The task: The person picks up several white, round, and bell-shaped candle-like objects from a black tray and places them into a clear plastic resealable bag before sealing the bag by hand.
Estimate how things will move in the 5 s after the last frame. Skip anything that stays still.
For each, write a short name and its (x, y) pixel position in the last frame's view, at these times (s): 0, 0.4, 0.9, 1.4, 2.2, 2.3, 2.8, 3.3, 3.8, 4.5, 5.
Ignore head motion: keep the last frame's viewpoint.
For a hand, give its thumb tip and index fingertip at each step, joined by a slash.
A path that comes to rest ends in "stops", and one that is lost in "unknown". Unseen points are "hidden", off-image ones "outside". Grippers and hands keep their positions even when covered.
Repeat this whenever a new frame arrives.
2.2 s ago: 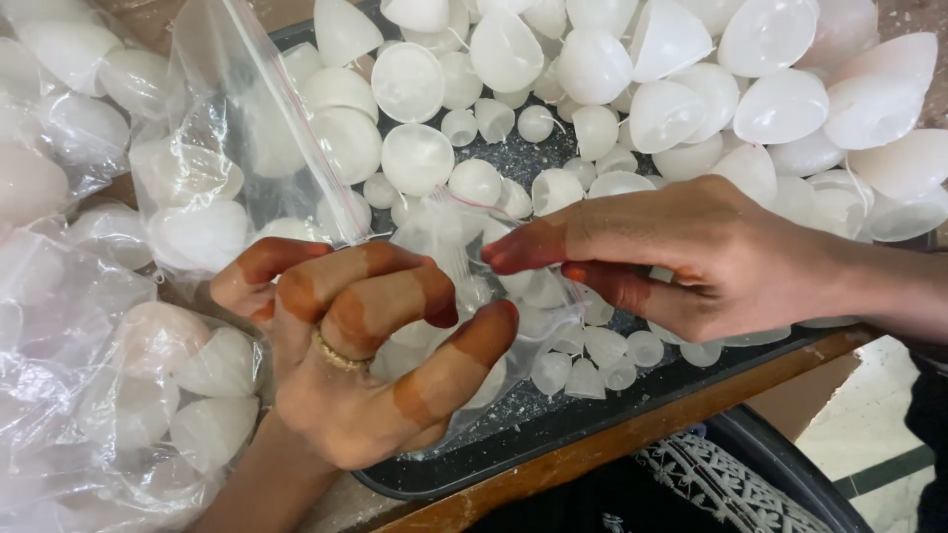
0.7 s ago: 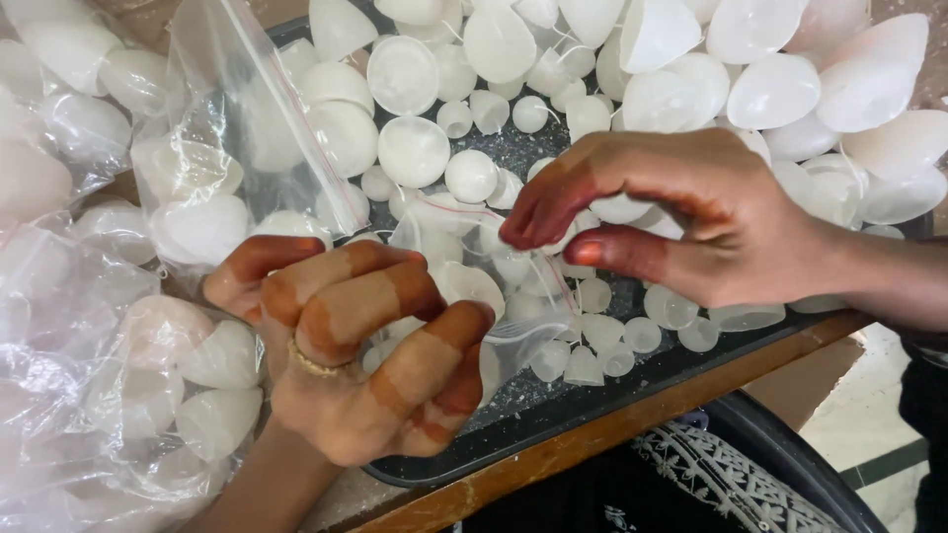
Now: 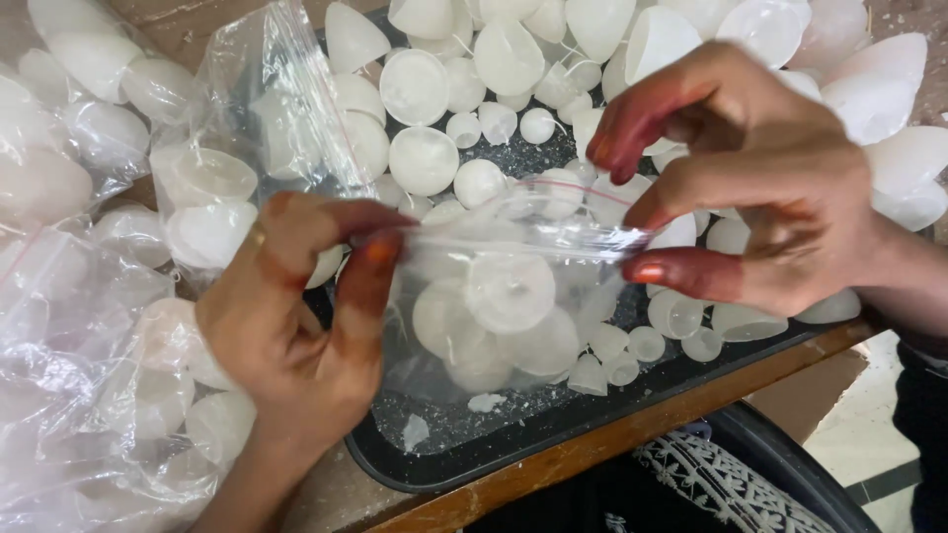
small clear zip bag of white candles: (504, 303) (496, 301) (501, 310) (520, 324) (519, 323) (518, 323) (523, 276) (549, 304) (519, 304) (519, 308) (541, 316)
left hand: (394, 231)/(386, 217) (356, 297)/(349, 293) (523, 320)/(496, 236) (527, 321)/(539, 334) (491, 283)/(485, 270) (487, 283)/(480, 271) (416, 250)/(373, 220) (473, 307)/(462, 287) (518, 386)/(536, 361) (538, 383)/(552, 375) (494, 305)/(487, 277)
right hand: (640, 263)/(629, 226) (646, 219)/(644, 168) (613, 270)/(614, 255) (591, 325)/(591, 299) (607, 272)/(610, 242) (618, 260)/(619, 241) (664, 167)/(664, 152) (606, 293)/(599, 200) (576, 337)/(582, 307) (587, 356)/(575, 355) (584, 295)/(574, 245)

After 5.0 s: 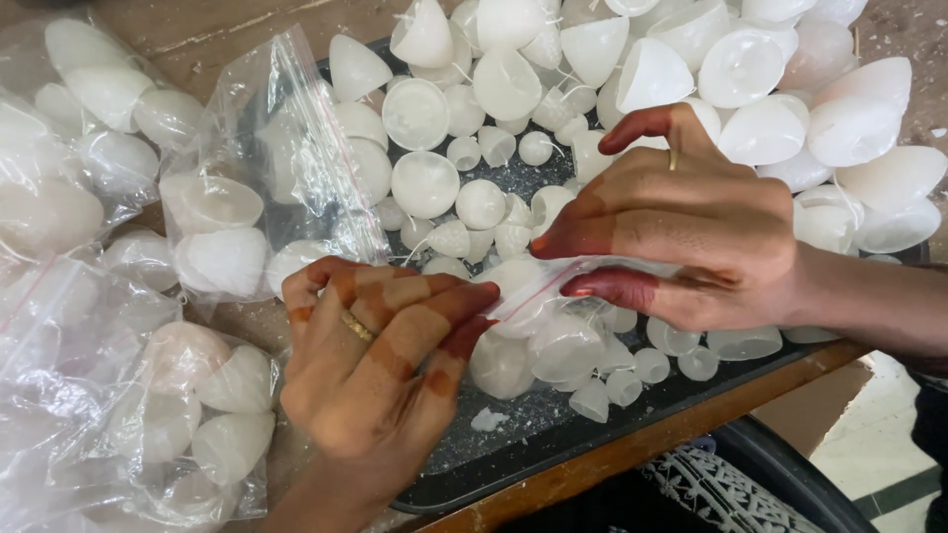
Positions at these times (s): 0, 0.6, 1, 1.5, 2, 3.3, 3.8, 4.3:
left hand: (488, 315)/(479, 288) (494, 320)/(485, 285) (505, 319)/(493, 293) (501, 314)/(485, 297) (492, 321)/(488, 307) (486, 324)/(472, 338) (510, 308)/(499, 312) (472, 317)/(462, 297)
right hand: (575, 305)/(564, 256) (574, 299)/(577, 268) (563, 303)/(564, 271) (553, 298)/(555, 270) (553, 291)/(556, 278) (557, 295)/(568, 268) (555, 304)/(558, 284) (559, 288)/(566, 264)

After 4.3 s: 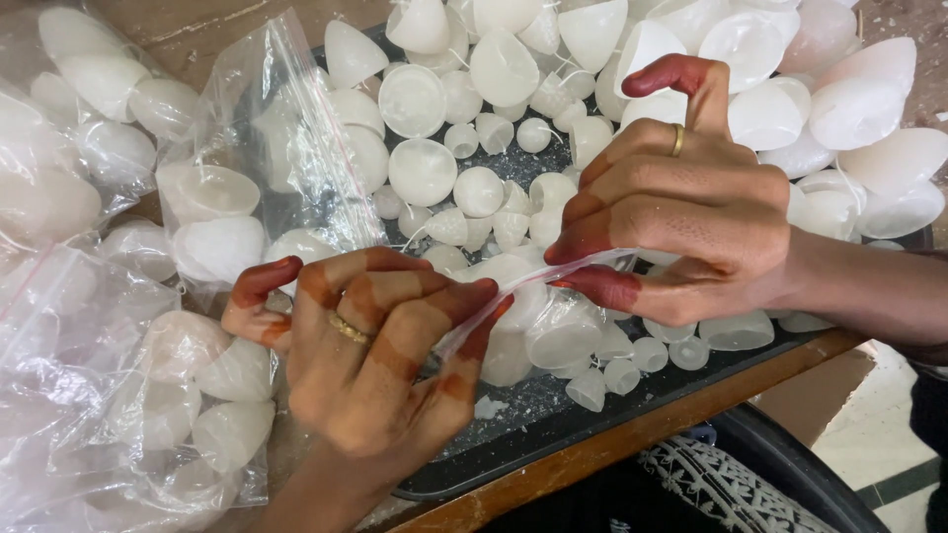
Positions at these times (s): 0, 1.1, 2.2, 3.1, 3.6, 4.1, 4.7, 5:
small clear zip bag of white candles: (526, 311) (527, 311) (514, 303) (498, 296) (485, 311) (484, 310) (488, 310) (509, 308)
left hand: (473, 311)/(463, 290) (463, 305)/(461, 287) (430, 294)/(418, 296) (419, 268)/(386, 267) (507, 328)/(531, 319) (448, 418)/(503, 350) (510, 317)/(526, 313) (482, 301)/(495, 291)
right hand: (563, 281)/(571, 257) (575, 270)/(580, 253) (598, 234)/(606, 227) (604, 216)/(623, 200) (608, 336)/(600, 337) (629, 336)/(598, 336) (593, 328)/(587, 312) (590, 306)/(592, 281)

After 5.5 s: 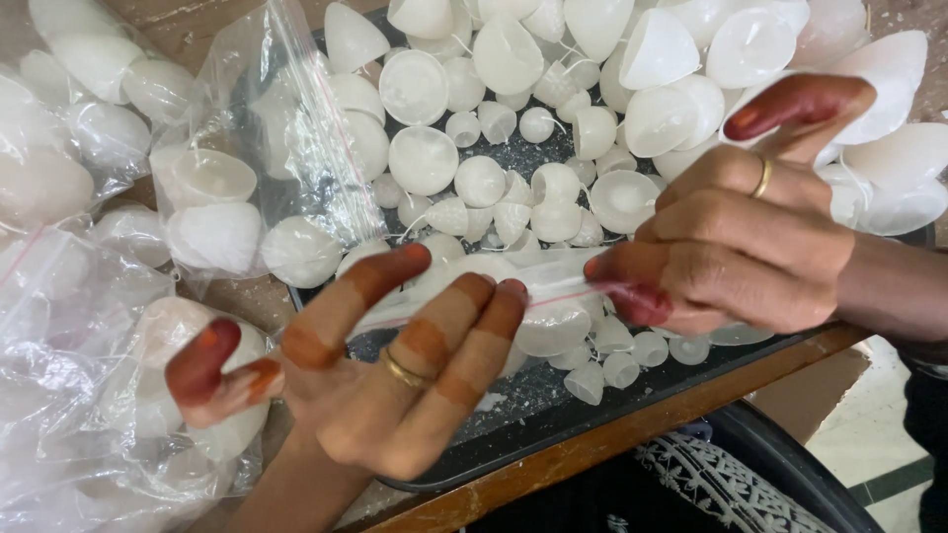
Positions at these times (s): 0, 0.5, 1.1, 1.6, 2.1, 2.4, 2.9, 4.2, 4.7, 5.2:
left hand: (509, 297)/(517, 289) (455, 268)/(438, 273) (485, 305)/(473, 296) (468, 293)/(468, 294) (472, 297)/(459, 288) (473, 286)/(461, 288) (472, 261)/(419, 277) (485, 308)/(478, 303) (495, 296)/(496, 280) (493, 280)/(477, 282)
right hand: (599, 301)/(610, 278) (587, 261)/(598, 203) (588, 284)/(587, 262) (578, 267)/(586, 249) (588, 266)/(601, 236) (588, 261)/(600, 232) (600, 240)/(608, 219) (591, 285)/(588, 250) (588, 290)/(592, 252) (593, 267)/(598, 230)

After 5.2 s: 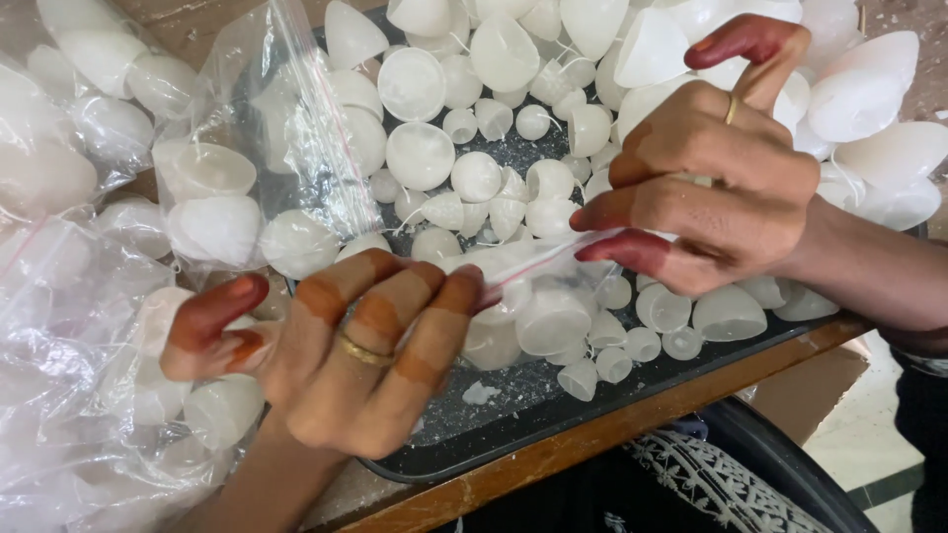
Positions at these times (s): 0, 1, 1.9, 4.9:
small clear zip bag of white candles: (518, 303) hidden (31, 126) (31, 126)
clear zip bag of large white candles: (258, 151) (258, 151) (186, 163) (193, 199)
left hand: (484, 273)/(467, 274) (367, 224)/(259, 98) (194, 222)/(208, 209) (330, 253)/(353, 253)
right hand: (584, 262)/(590, 226) (609, 143)/(616, 129) (558, 191)/(546, 166) unknown

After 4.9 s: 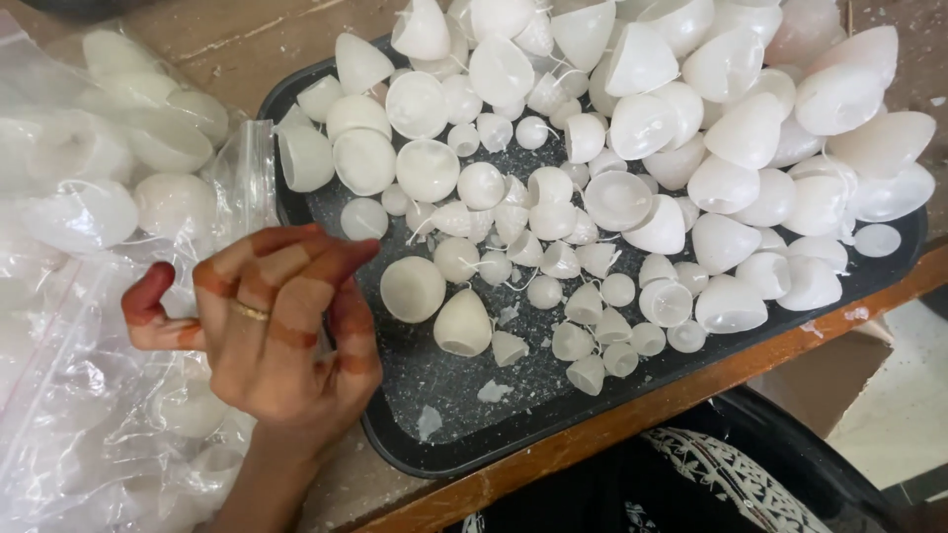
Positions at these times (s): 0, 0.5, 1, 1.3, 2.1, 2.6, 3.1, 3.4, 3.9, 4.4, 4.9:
empty clear zip bag: hidden (542, 258) (525, 277) (492, 258) (558, 274) (531, 306) (493, 381) (498, 446) (503, 464) (483, 474) (464, 451)
left hand: (345, 259)/(366, 258) (553, 465)/(550, 407) (493, 370)/(509, 369) (523, 382)/(534, 387) (480, 330)/(430, 252) (345, 270)/(361, 270) (465, 443)/(422, 310) (504, 514)/(521, 377) (521, 483)/(579, 442) (470, 471)/(494, 427) (432, 443)/(457, 393)

